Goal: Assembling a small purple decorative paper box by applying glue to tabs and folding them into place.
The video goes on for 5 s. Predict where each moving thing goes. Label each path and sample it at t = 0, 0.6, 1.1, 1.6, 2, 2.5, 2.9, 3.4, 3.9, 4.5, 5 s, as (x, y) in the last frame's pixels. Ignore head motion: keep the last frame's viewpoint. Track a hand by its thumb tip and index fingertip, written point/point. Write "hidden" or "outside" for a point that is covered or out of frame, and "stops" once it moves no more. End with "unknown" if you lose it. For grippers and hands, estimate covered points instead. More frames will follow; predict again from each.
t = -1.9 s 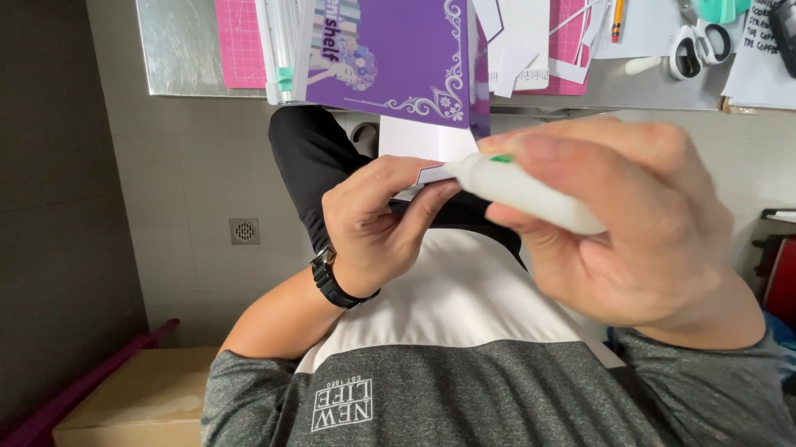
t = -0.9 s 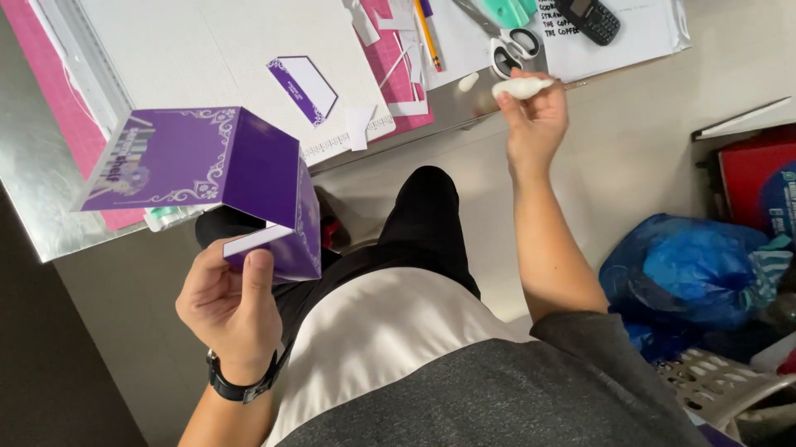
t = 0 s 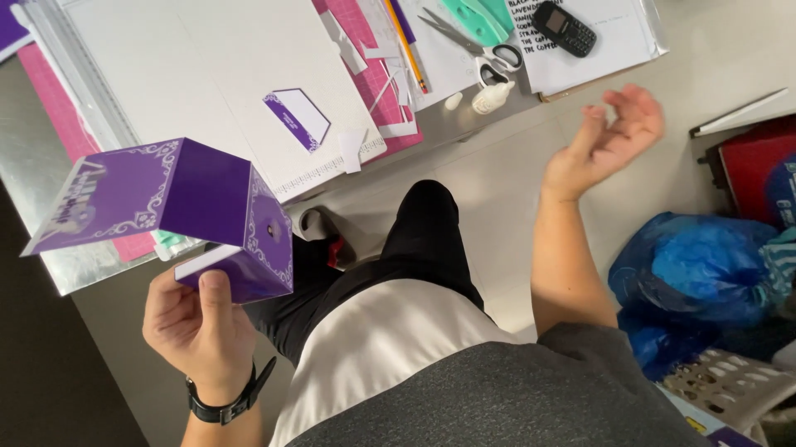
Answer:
purple decorative paper box: (197, 214) (141, 220) (146, 212) (110, 228) (90, 227) (113, 211) (94, 226) (100, 212) (107, 191) (74, 195) (81, 200)
small white paper strip: (352, 150) (352, 150) (352, 150) (352, 150) (352, 150) (352, 150) (352, 150) (354, 155) (325, 176) (275, 268) (136, 294)
left hand: (209, 275)/(200, 267) (149, 279)/(141, 272) (149, 267)/(140, 266) (113, 282)/(108, 277) (92, 283)/(87, 279) (135, 264)/(125, 262) (138, 271)/(137, 276) (178, 264)/(166, 259) (142, 245)/(144, 239) (177, 257)/(164, 257) (188, 270)/(172, 263)
right hand: (601, 117)/(636, 99) (627, 103)/(621, 102) (609, 90)/(608, 88) (601, 58)/(580, 68) (509, 44)/(509, 46) (519, 23)/(523, 35) (378, 145)/(371, 132) (361, 159)/(343, 164) (359, 183)/(338, 180) (303, 292)/(294, 302) (172, 309)/(153, 329)

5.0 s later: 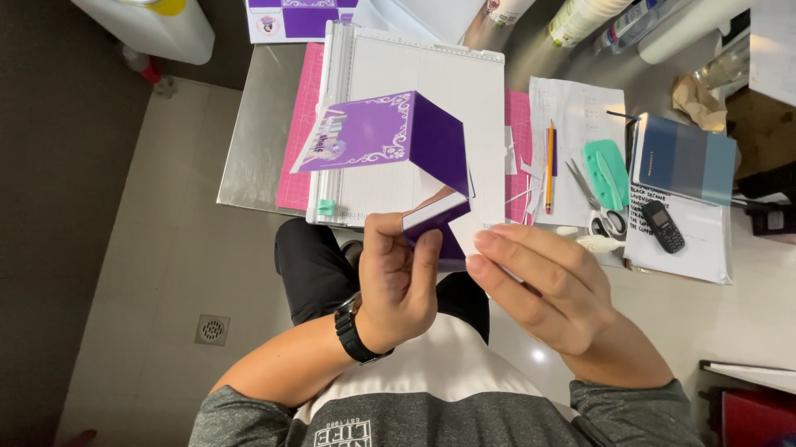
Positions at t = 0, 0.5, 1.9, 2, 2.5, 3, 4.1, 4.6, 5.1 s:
purple decorative paper box: (404, 161) (391, 162) (384, 169) (385, 168) (405, 163) (398, 165) (400, 171) (410, 170) (416, 177)
small white paper strip: (473, 237) (465, 239) (463, 240) (461, 239) (474, 237) (447, 245) (432, 251) (472, 262) (444, 268)
left hand: (423, 237)/(423, 227) (428, 253)/(427, 243) (429, 254)/(428, 248) (429, 253)/(430, 248) (430, 243)/(422, 240) (425, 250)/(419, 245) (426, 259)/(417, 254) (428, 251)/(421, 244) (426, 268)/(419, 259)
right hand: (484, 257)/(463, 262) (483, 267)/(457, 268) (483, 271)/(461, 268) (481, 268)/(458, 268) (484, 255)/(483, 263) (458, 268)/(456, 270) (443, 267)/(440, 275) (485, 285)/(485, 288) (456, 295)/(449, 298)

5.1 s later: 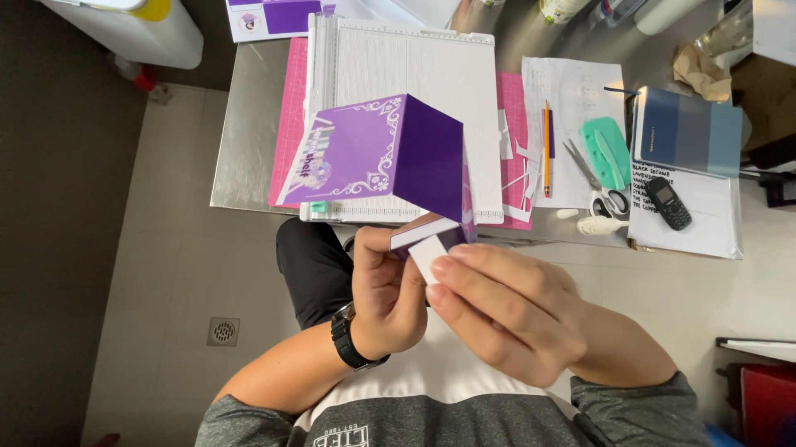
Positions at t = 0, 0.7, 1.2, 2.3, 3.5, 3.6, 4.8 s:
purple decorative paper box: (400, 168) (385, 171) (382, 184) (332, 184) (464, 240) (464, 247) (465, 304)
small white paper strip: (430, 260) (454, 255) (488, 301) (471, 218) hidden hidden (497, 200)
left hand: (417, 261)/(410, 251) (423, 263)/(413, 263) (410, 264)/(402, 257) (325, 232)/(315, 235) (436, 268)/(438, 262) (438, 271)/(437, 267) (457, 307)/(481, 312)
right hand: (444, 287)/(437, 290) (461, 278)/(461, 284) (511, 320)/(512, 328) (472, 213)/(490, 198) (486, 273)/(472, 235) (487, 273)/(481, 255) (487, 308)/(495, 313)

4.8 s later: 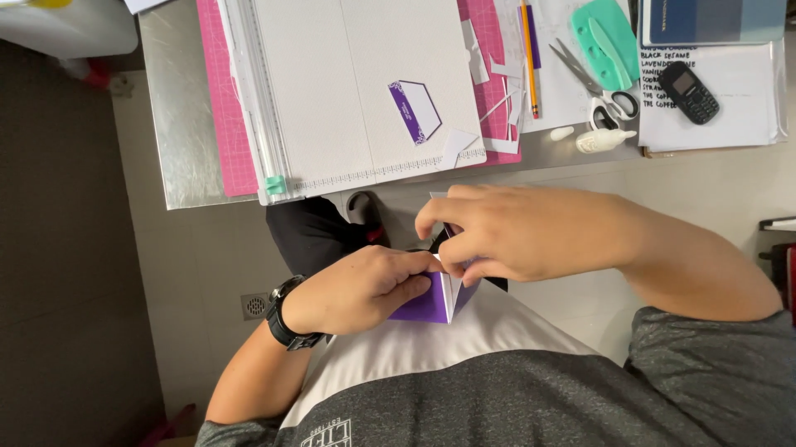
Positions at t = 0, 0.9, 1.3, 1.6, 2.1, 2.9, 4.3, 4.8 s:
purple decorative paper box: (438, 276) (445, 283) (446, 285) (447, 287) (448, 288) (454, 289) (454, 297) (455, 297)
left hand: (427, 282)/(457, 280) (433, 286)/(455, 289) (435, 288)/(456, 289) (436, 292)/(457, 291) (440, 293)/(457, 293) (447, 297)/(450, 301) (460, 315)/(458, 310) (461, 311)/(457, 310)
right hand: (463, 276)/(473, 279) (453, 289)/(452, 274) (456, 291)/(455, 274) (455, 294)/(457, 277) (455, 296)/(459, 279) (461, 297)/(463, 279) (458, 309)/(463, 288) (455, 309)/(464, 288)

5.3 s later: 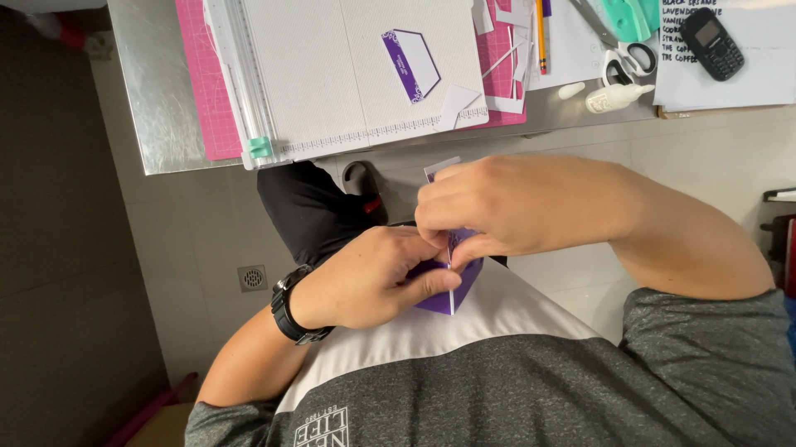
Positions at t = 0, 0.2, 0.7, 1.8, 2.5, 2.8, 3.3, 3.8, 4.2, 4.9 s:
purple decorative paper box: (450, 261) (446, 256) (422, 225) (429, 226) (430, 228) (432, 228) (434, 231) (433, 231) (437, 234) (430, 238)
left hand: (455, 283)/(452, 279) (454, 291)/(440, 273) (431, 252)/(426, 262) (442, 269)/(432, 271) (434, 278)/(428, 278) (439, 279)/(435, 280) (444, 312)/(435, 289) (399, 234)/(414, 279) (451, 324)/(440, 276) (411, 221)/(442, 270)
right hand: (449, 273)/(452, 247) (448, 265)/(443, 238) (462, 299)/(430, 245) (444, 314)/(440, 279) (438, 315)/(435, 287) (442, 315)/(441, 289) (445, 325)/(446, 298) (444, 318)/(443, 295) (469, 313)/(460, 281) (468, 314)/(459, 283)

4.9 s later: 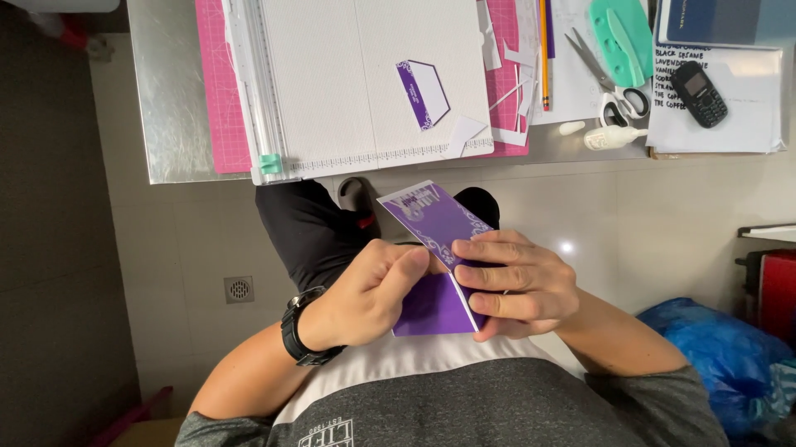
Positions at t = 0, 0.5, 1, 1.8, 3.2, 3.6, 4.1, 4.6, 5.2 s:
purple decorative paper box: (442, 261) (453, 255) (459, 256) (452, 270) (449, 268) (451, 271) (455, 265) (452, 283) (453, 285)
left hand: (425, 243)/(452, 293) (458, 291)/(465, 305) (459, 300)/(457, 308) (454, 303)/(451, 318) (441, 319)/(442, 326) (458, 338)/(456, 325) (459, 339)/(456, 327) (460, 335)/(453, 330) (468, 320)/(459, 314)
right hand: (475, 338)/(467, 307) (472, 342)/(470, 311) (475, 350)/(469, 317) (479, 357)/(469, 315) (465, 375)/(455, 333) (469, 372)/(460, 335) (465, 375)/(455, 342) (486, 372)/(469, 336) (490, 363)/(473, 328)

